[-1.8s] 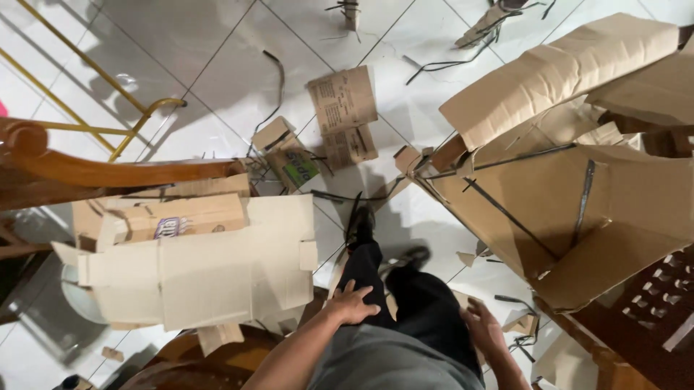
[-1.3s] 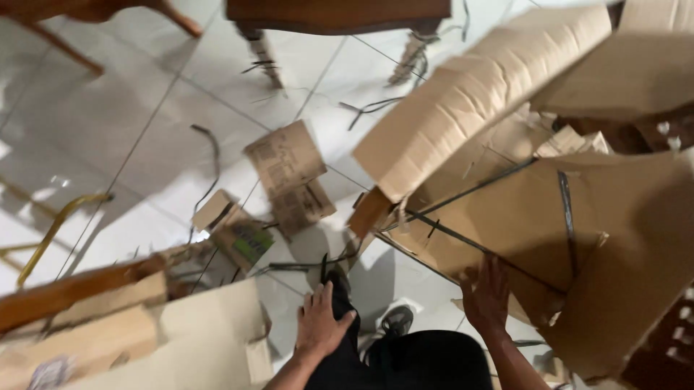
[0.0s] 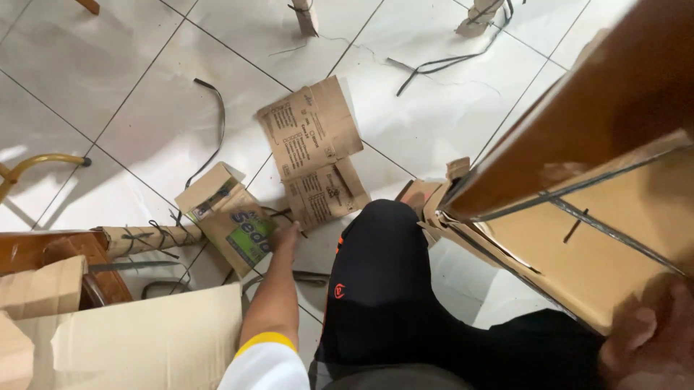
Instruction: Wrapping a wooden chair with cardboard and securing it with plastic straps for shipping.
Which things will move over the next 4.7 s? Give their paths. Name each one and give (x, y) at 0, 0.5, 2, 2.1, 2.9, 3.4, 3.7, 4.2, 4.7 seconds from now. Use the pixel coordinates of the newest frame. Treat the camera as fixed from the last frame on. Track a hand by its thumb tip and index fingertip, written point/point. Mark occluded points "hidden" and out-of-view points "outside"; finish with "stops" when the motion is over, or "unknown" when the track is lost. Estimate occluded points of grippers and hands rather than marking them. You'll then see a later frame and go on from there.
brown cardboard piece with printed checklist: (314, 152) (308, 147) (456, 186) (463, 209) (538, 204) (486, 307) outside (529, 363) (583, 343)
left hand: (299, 219)/(289, 229) (263, 166)/(251, 161) (400, 185)/(373, 111) (392, 165)/(388, 125) (541, 280)/(514, 261) (475, 371)/(530, 374) outside/(570, 315) (516, 359)/(474, 328) (488, 380)/(461, 301)
right hand: (648, 301)/(642, 313) (664, 330)/(672, 297) (610, 234)/(605, 227) (619, 231)/(605, 224) (628, 308)/(625, 285) (553, 353)/(543, 335) outside/(563, 366) outside outside

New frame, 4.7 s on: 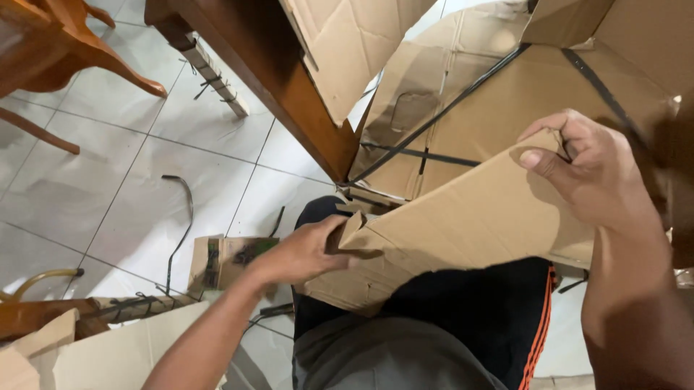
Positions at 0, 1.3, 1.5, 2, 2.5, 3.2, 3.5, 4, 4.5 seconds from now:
brown cardboard piece with printed checklist: (445, 233) (434, 259) (428, 255) (429, 238) (430, 239) (453, 244) (449, 223) (268, 114) (285, 113)
left hand: (359, 262)/(349, 232) (333, 278)/(329, 262) (336, 290)/(335, 279) (346, 278)/(331, 222) (342, 274)/(346, 245) (365, 265)/(362, 267) (382, 254)/(376, 237) (257, 193)/(270, 196) (251, 142)/(261, 142)
right hand: (516, 153)/(524, 145) (549, 171)/(553, 167) (540, 173)/(547, 168) (542, 168)/(547, 164) (546, 173)/(552, 170) (536, 171)/(538, 165) (466, 161)/(468, 150) (370, 145)/(369, 73) (336, 123)/(331, 113)

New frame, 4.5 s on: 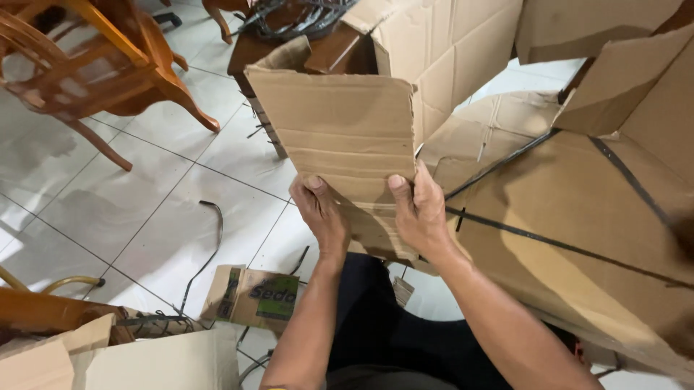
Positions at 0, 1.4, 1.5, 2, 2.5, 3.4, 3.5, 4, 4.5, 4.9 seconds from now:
brown cardboard piece with printed checklist: (347, 157) (551, 208) (551, 213) (431, 212) (442, 297) (428, 176) (409, 168) (435, 222) (424, 272) (413, 243)
left hand: (311, 177)/(316, 179) (427, 248)/(440, 220) (430, 240)/(438, 212) (372, 215)/(372, 193) (447, 225)/(452, 218) (336, 187)/(339, 193) (319, 177)/(330, 177) (330, 205)/(346, 222) (353, 255)/(356, 236) (361, 305)/(326, 315)
right hand: (394, 170)/(390, 162) (559, 268)/(562, 262) (543, 270)/(554, 260) (574, 279)/(558, 262) (528, 269)/(535, 216) (518, 177)/(530, 177) (502, 171)/(509, 167) (529, 211)/(522, 201) (509, 288)/(496, 277) (529, 286)/(495, 269)

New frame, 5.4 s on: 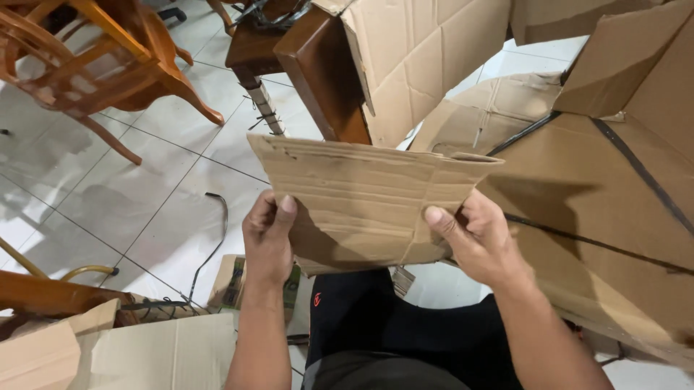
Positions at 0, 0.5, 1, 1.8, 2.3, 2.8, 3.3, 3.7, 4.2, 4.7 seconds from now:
brown cardboard piece with printed checklist: (369, 206) (353, 181) (351, 163) (384, 194) (368, 220) (371, 243) (341, 210) (336, 147) (347, 172) (414, 158)
left hand: (290, 202)/(298, 207) (273, 182)/(281, 195) (276, 110)/(300, 115) (315, 179)/(324, 199) (398, 166)/(376, 158) (376, 140)/(352, 140) (344, 107)/(322, 112) (364, 41)/(317, 25) (365, 100)/(240, 61) (367, 196)/(363, 173)
right hand: (422, 202)/(448, 216) (414, 186)/(408, 151) (392, 157)/(408, 106) (430, 184)/(440, 199) (456, 230)/(458, 170) (450, 226)/(472, 200) (399, 234)/(408, 247) (383, 180)/(389, 190) (376, 181)/(379, 190) (470, 186)/(455, 172)

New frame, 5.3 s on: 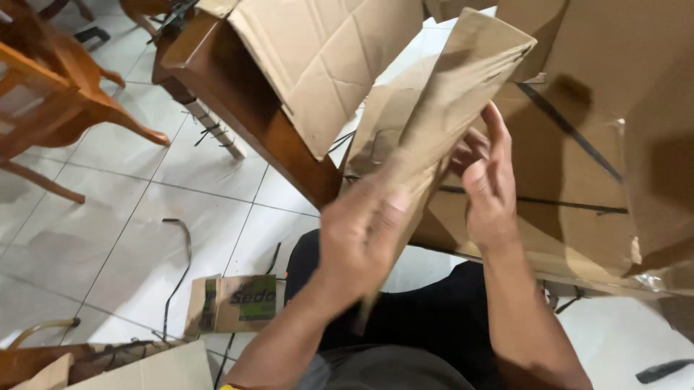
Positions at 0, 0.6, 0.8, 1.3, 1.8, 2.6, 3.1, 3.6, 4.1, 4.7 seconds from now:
brown cardboard piece with printed checklist: (439, 135) (529, 187) (528, 211) (492, 219) (497, 213) (513, 210) (396, 165) (332, 195) (328, 203) (302, 217)
left hand: (399, 197)/(395, 153) (498, 230)/(500, 165) (492, 216)/(497, 167) (409, 256)/(385, 255) (413, 247)/(388, 214) (448, 246)/(462, 236) (311, 155)/(319, 172) (337, 151)/(322, 149) (215, 133)/(211, 188) (234, 192)/(228, 176)
right hand: (475, 163)/(489, 111) (520, 136)/(498, 107) (508, 182)/(487, 160) (502, 154)/(478, 143) (510, 146)/(491, 142) (538, 147)/(509, 143) (483, 144)/(490, 130) (411, 173)/(408, 109) (401, 139)/(394, 134) (365, 178)/(369, 185)

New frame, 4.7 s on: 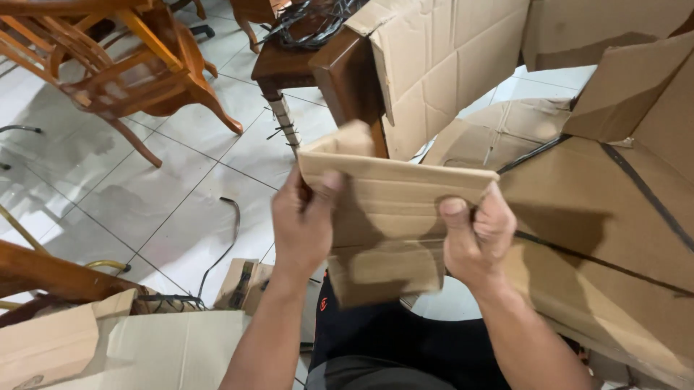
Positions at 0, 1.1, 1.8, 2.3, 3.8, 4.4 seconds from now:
brown cardboard piece with printed checklist: (388, 217) (354, 149) (357, 150) (363, 135) (382, 144) (368, 127)
large creased cardboard sheet: (450, 60) (450, 60) (450, 60) (450, 60) (526, 39) (514, 50)
left hand: (338, 180)/(329, 166) (269, 86)/(289, 70) (266, 75)/(306, 91) (296, 69)/(308, 56) (377, 105)/(331, 77) (382, 93)/(314, 74)
right hand: (457, 194)/(455, 203) (403, 109)/(407, 102) (395, 88)/(393, 102) (385, 95)/(380, 103) (496, 97)/(497, 106) (395, 160)/(408, 132)

